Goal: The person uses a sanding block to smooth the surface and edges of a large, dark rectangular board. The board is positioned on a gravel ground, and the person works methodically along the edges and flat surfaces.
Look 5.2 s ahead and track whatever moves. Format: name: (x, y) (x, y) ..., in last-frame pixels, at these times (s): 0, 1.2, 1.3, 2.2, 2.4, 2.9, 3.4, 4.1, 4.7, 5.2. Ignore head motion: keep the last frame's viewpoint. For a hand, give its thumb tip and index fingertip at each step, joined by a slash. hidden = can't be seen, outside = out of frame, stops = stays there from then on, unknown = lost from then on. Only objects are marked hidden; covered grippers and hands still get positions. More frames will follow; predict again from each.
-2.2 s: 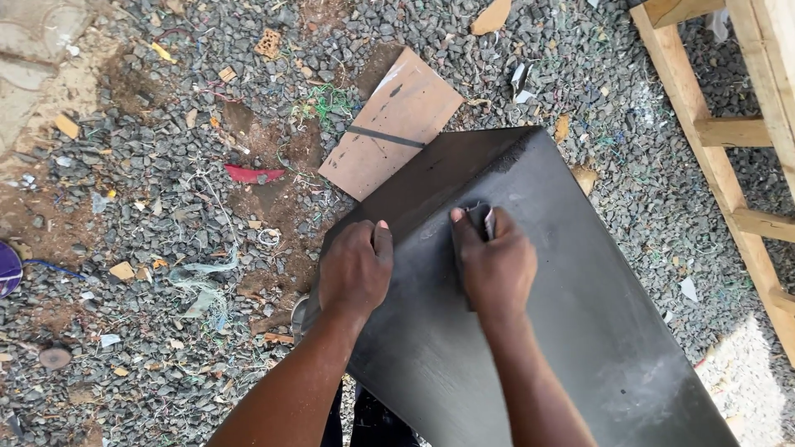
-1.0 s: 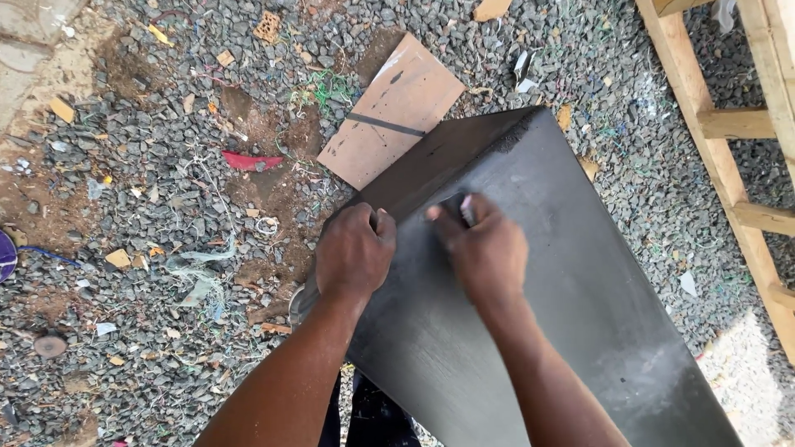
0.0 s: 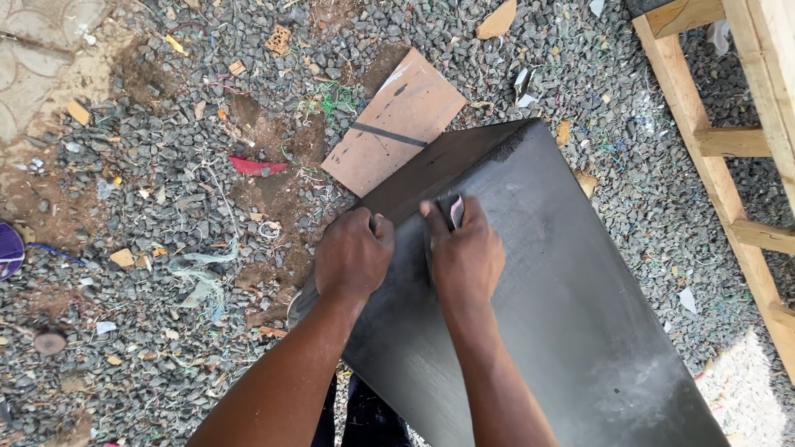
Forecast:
folded dark sandpaper: (447, 214) (440, 217) (449, 192) (472, 188) (414, 240) (396, 252) (390, 246) (382, 249) (404, 200) (397, 222)
left hand: (374, 216)/(372, 235) (368, 222)/(371, 235) (368, 225)/(371, 234) (372, 223)/(377, 236) (368, 216)/(376, 232) (404, 246)/(367, 209) (422, 257)/(398, 217) (407, 282)/(420, 236) (428, 208)/(402, 184) (423, 225)/(396, 213)
right hand: (424, 203)/(446, 219) (409, 212)/(441, 229) (420, 186)/(449, 204) (442, 179)/(474, 200) (386, 238)/(425, 236) (444, 231)/(441, 231) (465, 227)/(502, 204) (458, 229)/(498, 204) (460, 226)/(500, 201) (466, 219)/(502, 209)

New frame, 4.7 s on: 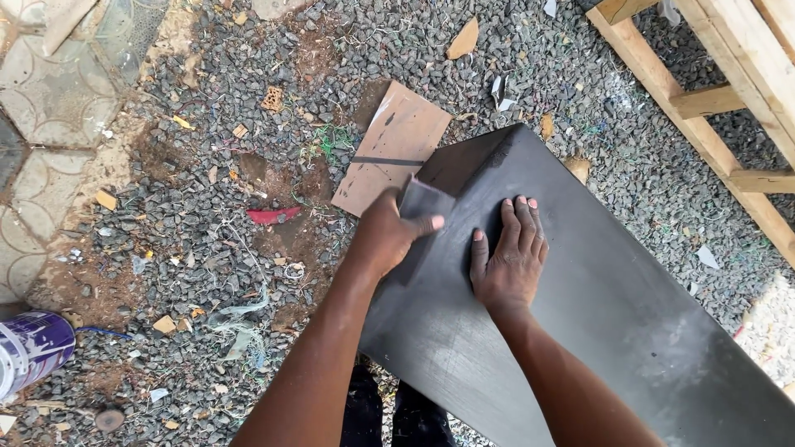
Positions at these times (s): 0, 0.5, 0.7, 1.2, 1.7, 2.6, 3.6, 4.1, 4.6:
folded dark sandpaper: (421, 219) (420, 239) (432, 207) (418, 231) (433, 212) (415, 236) (436, 215) (416, 235) (433, 220)
left hand: (444, 221)/(416, 205) (444, 236)/(416, 231) (458, 210)/(437, 199) (445, 241)/(422, 222) (453, 220)/(433, 202) (435, 239)/(423, 231) (451, 215)/(447, 205) (434, 237)/(427, 227) (446, 222)/(442, 212)

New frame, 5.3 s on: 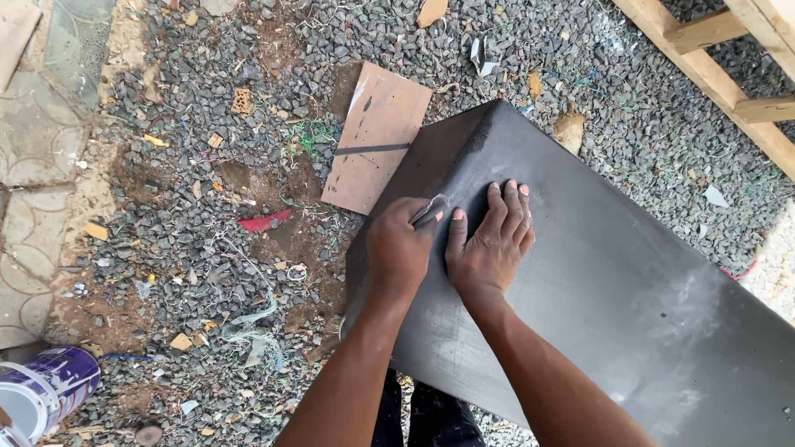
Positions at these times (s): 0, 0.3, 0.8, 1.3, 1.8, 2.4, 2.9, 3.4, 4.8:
folded dark sandpaper: (429, 212) (427, 209) (409, 226) (412, 236) (412, 188) (398, 248) (401, 236) (404, 233) (405, 222)
left hand: (438, 212)/(434, 204) (441, 211)/(435, 198) (426, 229)/(418, 216) (425, 235)/(425, 224) (436, 189)/(422, 186) (428, 246)/(401, 241) (416, 227)/(410, 227) (430, 231)/(410, 234) (426, 226)/(410, 202)

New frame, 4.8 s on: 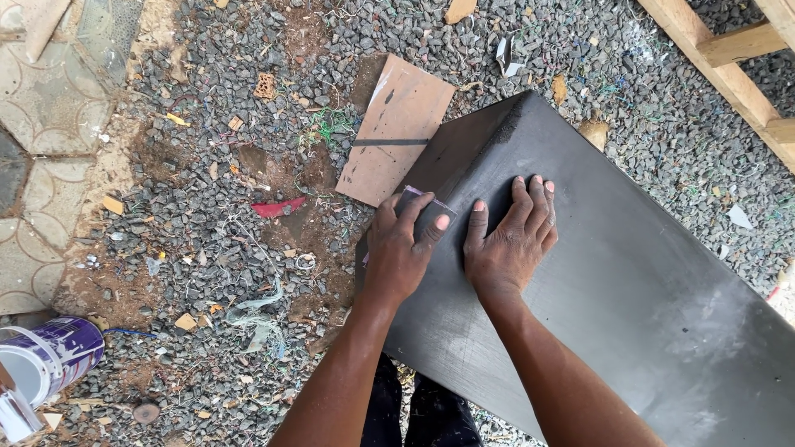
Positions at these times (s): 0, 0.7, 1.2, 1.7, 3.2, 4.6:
folded dark sandpaper: (422, 211) (422, 221) (413, 222) (428, 211) (423, 221) (442, 197)
left hand: (445, 215)/(429, 192) (446, 225)/(428, 212) (438, 228)/(422, 226) (451, 214)/(439, 206) (436, 222)/(425, 217) (457, 202)/(443, 194)

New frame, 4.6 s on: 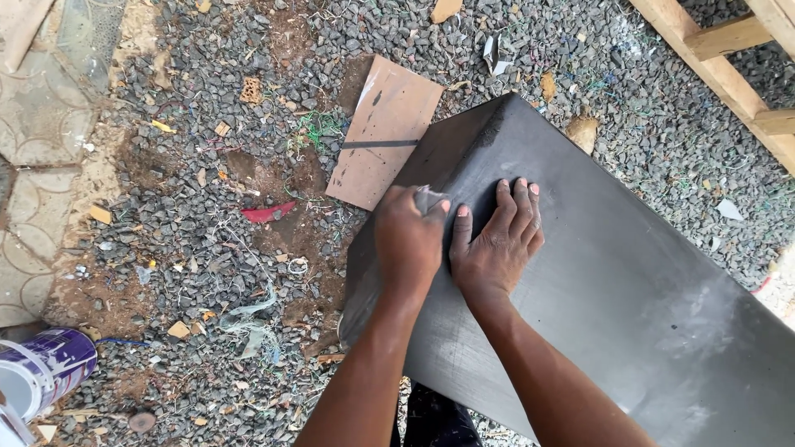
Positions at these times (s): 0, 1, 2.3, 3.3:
folded dark sandpaper: (427, 202) (412, 220) (415, 192) (411, 216)
left hand: (442, 206)/(428, 199) (427, 226)/(413, 217) (440, 197)/(425, 199) (434, 223)/(421, 216)

